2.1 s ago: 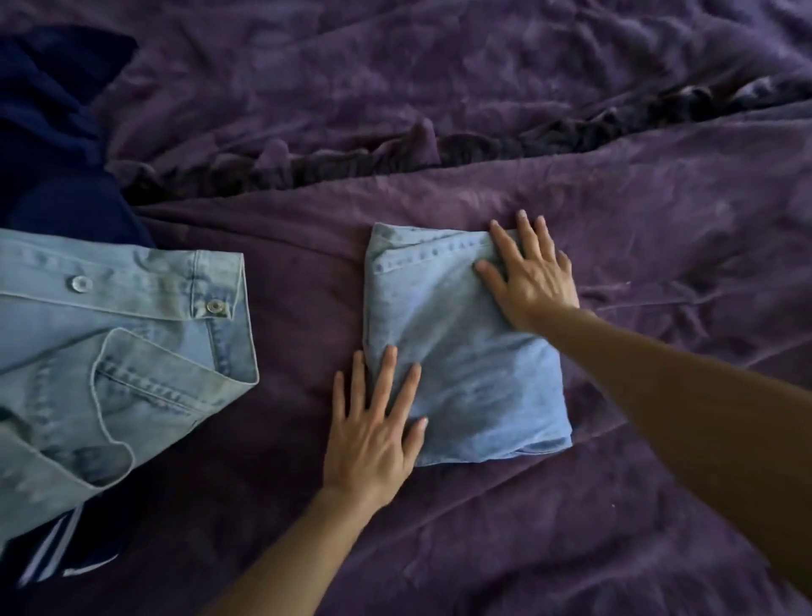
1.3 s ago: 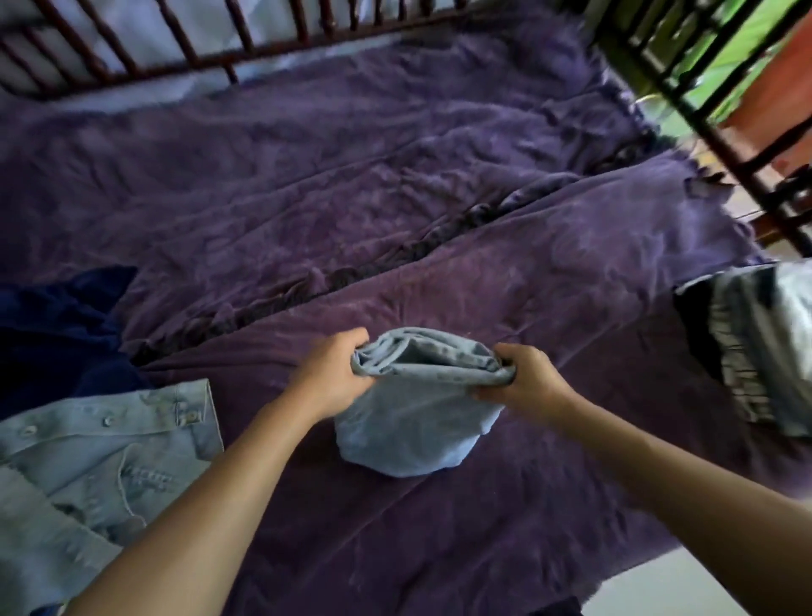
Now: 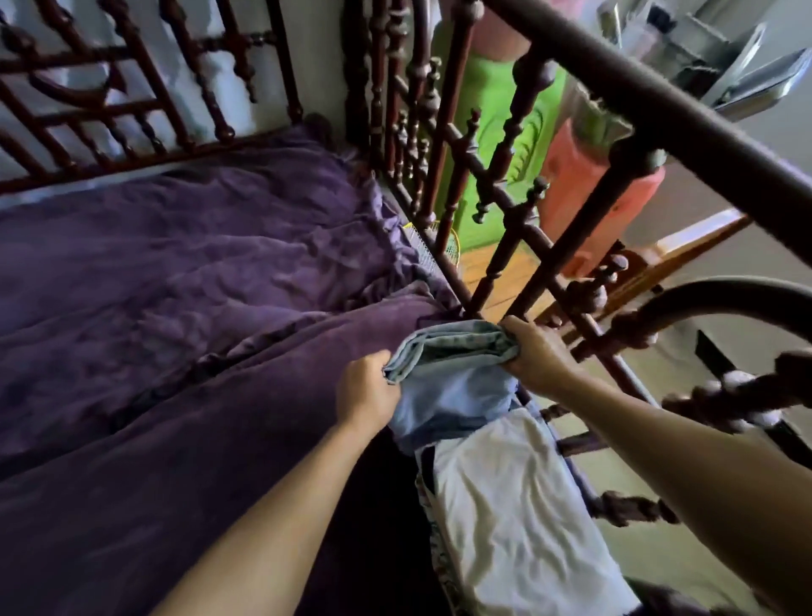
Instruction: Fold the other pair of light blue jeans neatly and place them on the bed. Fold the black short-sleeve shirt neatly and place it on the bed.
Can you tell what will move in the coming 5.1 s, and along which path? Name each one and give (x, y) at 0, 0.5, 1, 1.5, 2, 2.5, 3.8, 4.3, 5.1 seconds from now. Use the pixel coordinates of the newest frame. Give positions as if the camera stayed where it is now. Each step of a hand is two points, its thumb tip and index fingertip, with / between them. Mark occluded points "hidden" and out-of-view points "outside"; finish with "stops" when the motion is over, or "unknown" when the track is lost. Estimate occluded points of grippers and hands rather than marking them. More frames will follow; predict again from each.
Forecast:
folded light blue jeans: (453, 385) (424, 366) (415, 359) stops
left hand: (386, 379)/(383, 383) (369, 346)/(353, 343) (362, 394)/(360, 394) outside unknown
right hand: (502, 360)/(499, 344) (441, 315)/(456, 288) (453, 359)/(450, 342) (402, 525)/(400, 497) outside unknown

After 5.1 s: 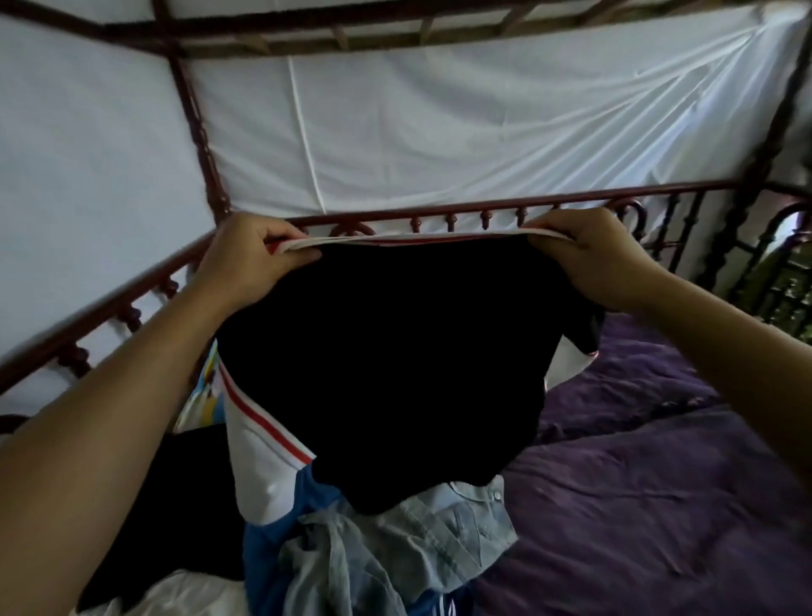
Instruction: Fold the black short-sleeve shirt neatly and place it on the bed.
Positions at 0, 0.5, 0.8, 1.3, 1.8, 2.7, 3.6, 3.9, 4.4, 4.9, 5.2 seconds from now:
black shirt with white sleeves: (400, 362) (520, 487) (616, 524) (727, 559) (765, 576) (711, 542) (727, 546) (726, 547) (712, 549) (713, 538) (724, 512)
left hand: (319, 253)/(316, 242) (441, 326)/(454, 328) (577, 368)/(579, 370) (743, 418)/(750, 421) (709, 456)/(709, 462) (577, 447)/(572, 447) outside outside outside outside (635, 539)/(631, 531)
right hand: (529, 236)/(515, 238) (624, 406)/(640, 428) (780, 479)/(795, 503) outside outside (718, 410)/(715, 411) outside outside outside outside outside

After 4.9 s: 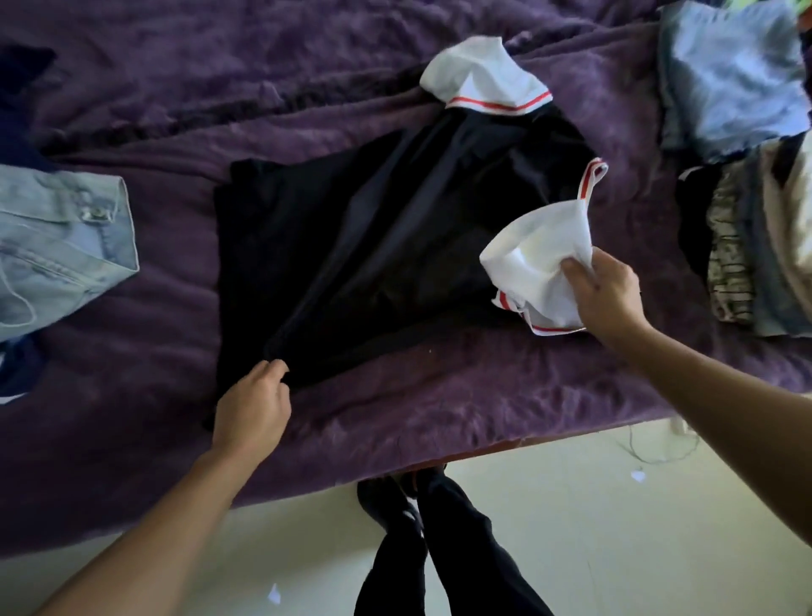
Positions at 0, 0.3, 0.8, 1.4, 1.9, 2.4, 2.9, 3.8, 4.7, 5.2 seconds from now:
black shirt with white sleeves: (400, 248) (423, 209) (414, 209) (428, 187) (397, 213) (386, 175) (358, 210) (359, 213) (273, 227) (273, 227)
left hand: (273, 381)/(280, 367) (236, 264)/(245, 251) (328, 177)/(322, 153) (370, 144)/(368, 129) (472, 190)/(490, 176) (361, 200)/(363, 191) (415, 232)/(415, 216) (386, 244)/(362, 182) (259, 215)/(257, 192) (258, 206)/(247, 180)
right hand: (568, 259)/(577, 280) (607, 70)/(608, 101) (487, 74)/(492, 45) (514, 43)/(516, 42) (549, 134)/(580, 132) (483, 120)/(493, 116) (419, 161)/(407, 134) (419, 165)/(436, 150) (283, 197)/(275, 167) (325, 278)/(341, 253)

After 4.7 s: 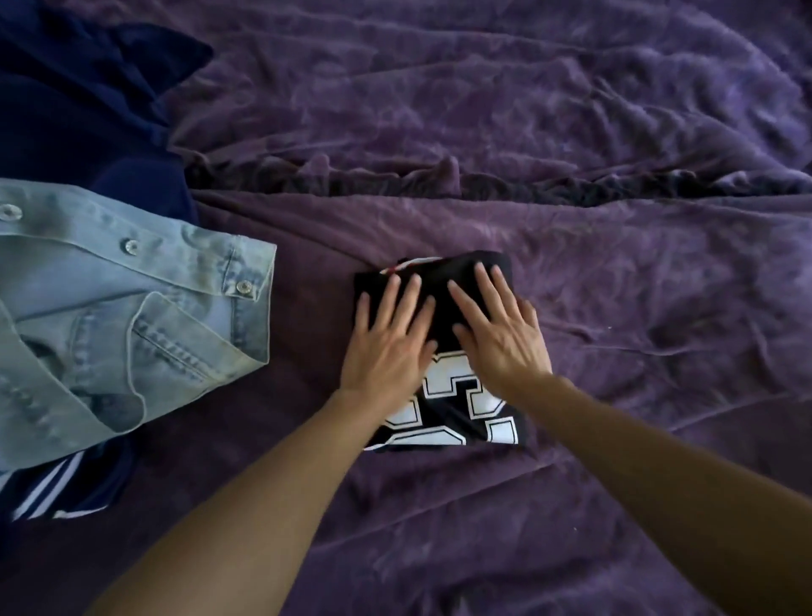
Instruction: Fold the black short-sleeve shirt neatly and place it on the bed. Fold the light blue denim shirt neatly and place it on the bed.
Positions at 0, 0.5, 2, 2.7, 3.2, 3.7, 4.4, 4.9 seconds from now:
black shirt with white sleeves: (438, 353) (438, 353) outside outside outside outside stops
left hand: (432, 342)/(425, 303) (426, 322)/(411, 279) outside outside outside outside outside unknown
right hand: (461, 325)/(457, 283) (480, 425)/(491, 385) outside outside outside outside outside unknown

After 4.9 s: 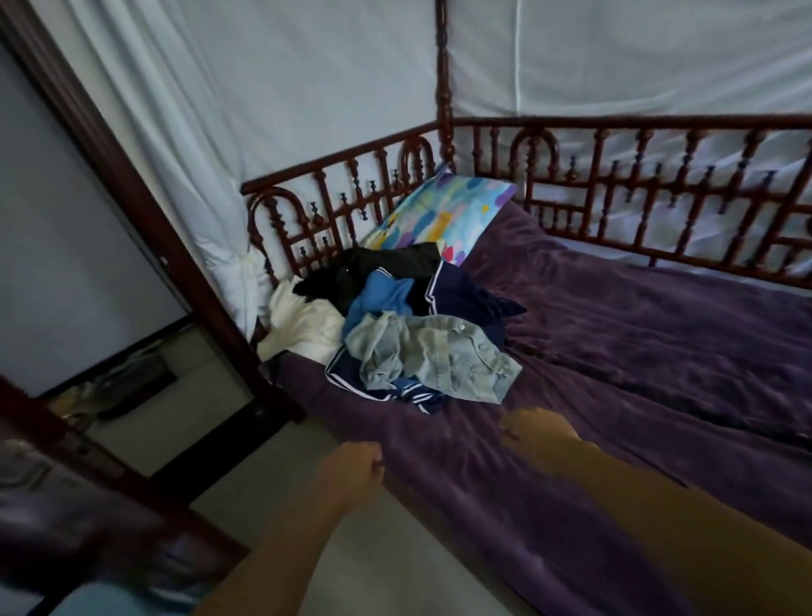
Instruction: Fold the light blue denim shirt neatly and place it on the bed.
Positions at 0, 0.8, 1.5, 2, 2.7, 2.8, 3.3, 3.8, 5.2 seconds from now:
light blue denim shirt: (431, 356) (431, 356) (416, 333) (404, 274) (404, 254) (406, 250) (472, 327) (578, 441) (641, 606)
left hand: (379, 463)/(377, 465) (327, 356)/(326, 360) (369, 304)/(366, 311) (344, 181)/(343, 181) (343, 133)/(348, 122) (342, 121)/(351, 109) (431, 199)/(437, 193) (646, 287)/(661, 289) (594, 422)/(582, 420)
right hand: (500, 433)/(499, 431) (402, 342)/(402, 340) (393, 250)/(399, 253) (413, 187)/(420, 192) (384, 169)/(397, 165) (394, 161)/(398, 154) (506, 259)/(510, 246) (717, 444)/(732, 433) (753, 509)/(777, 523)

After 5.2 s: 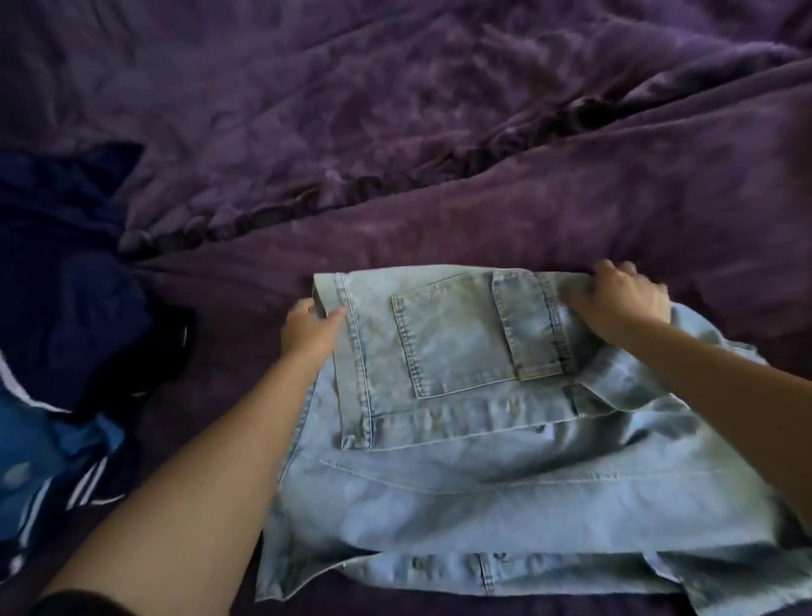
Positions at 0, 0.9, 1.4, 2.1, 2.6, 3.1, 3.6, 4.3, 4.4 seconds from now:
light blue denim shirt: (507, 445) (477, 426) (484, 404) (487, 391) (489, 411) (498, 403) (514, 394) (511, 409) (504, 410)
left hand: (343, 311)/(330, 314) (330, 312)/(302, 283) (319, 251)/(292, 230) (421, 361)/(430, 339) (407, 409)/(420, 387) (473, 387)/(480, 362) (489, 385)/(494, 352) (464, 509)/(460, 496) (431, 562)/(421, 541)
right hand: (569, 285)/(595, 275) (491, 293)/(507, 308) (508, 233)/(523, 225) (644, 411)/(644, 377) (719, 366)/(711, 367) (661, 293)/(641, 289) (766, 224)/(761, 201) (635, 579)/(628, 539) (636, 610)/(625, 547)

